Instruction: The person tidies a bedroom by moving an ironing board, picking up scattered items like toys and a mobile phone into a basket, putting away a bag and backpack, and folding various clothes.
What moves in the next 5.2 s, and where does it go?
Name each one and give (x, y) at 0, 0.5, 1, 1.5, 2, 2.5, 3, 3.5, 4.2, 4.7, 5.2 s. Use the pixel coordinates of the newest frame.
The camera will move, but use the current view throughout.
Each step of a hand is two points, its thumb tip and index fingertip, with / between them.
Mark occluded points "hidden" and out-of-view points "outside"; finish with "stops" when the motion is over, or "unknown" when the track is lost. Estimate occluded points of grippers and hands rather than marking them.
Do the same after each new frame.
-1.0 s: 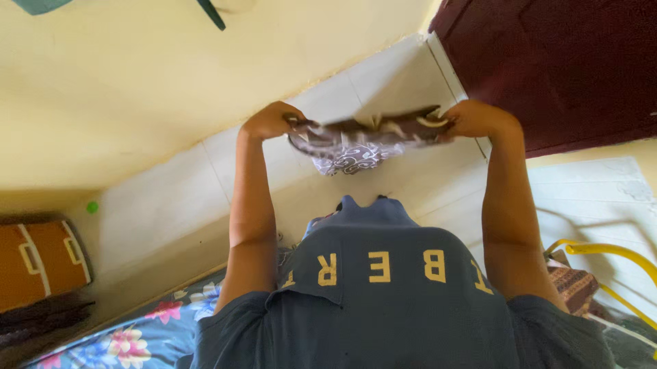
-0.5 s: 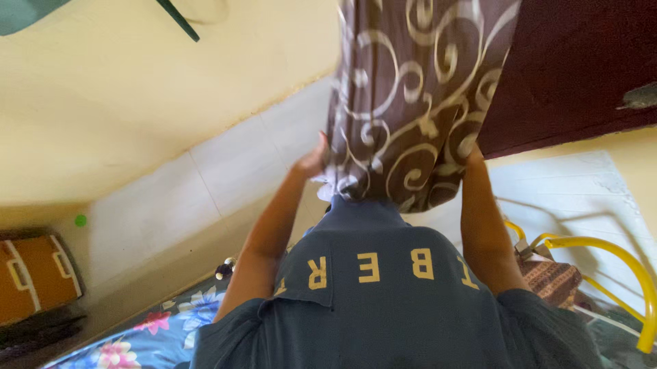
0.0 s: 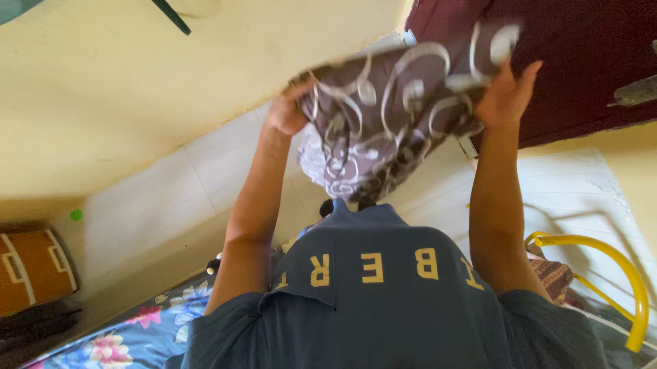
brown cloth with white swirl pattern: (390, 111) (360, 67) (358, 104) (359, 114) (377, 116) (426, 113) (473, 126) (505, 180) (544, 314) (577, 312) (549, 293)
left hand: (315, 88)/(323, 73) (284, 78)/(278, 55) (309, 105)/(284, 62) (290, 95)/(282, 97) (356, 84)/(371, 86) (418, 88)/(414, 76) (348, 153)/(349, 135) (448, 178)/(475, 145) (556, 278)/(543, 272) (540, 276)/(537, 268) (514, 276)/(532, 282)
right hand: (475, 71)/(456, 64) (441, 51)/(443, 45) (426, 82)/(444, 58) (428, 69)/(431, 62) (386, 95)/(393, 64) (474, 100)/(521, 45) (546, 92)/(559, 80) (588, 170)/(614, 164) (544, 319)/(560, 306) (525, 302)/(556, 301) (515, 297)/(539, 301)

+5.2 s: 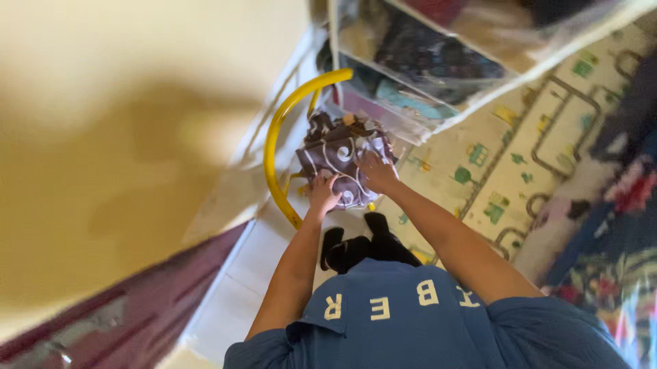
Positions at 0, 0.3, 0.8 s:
brown cloth with white swirl pattern: (342, 169) (349, 167) (359, 182)
left hand: (344, 194)/(339, 172) (345, 203)/(342, 178) (393, 241)/(398, 220)
right hand: (364, 183)/(354, 159) (375, 208)/(382, 181) (433, 303)/(445, 301)

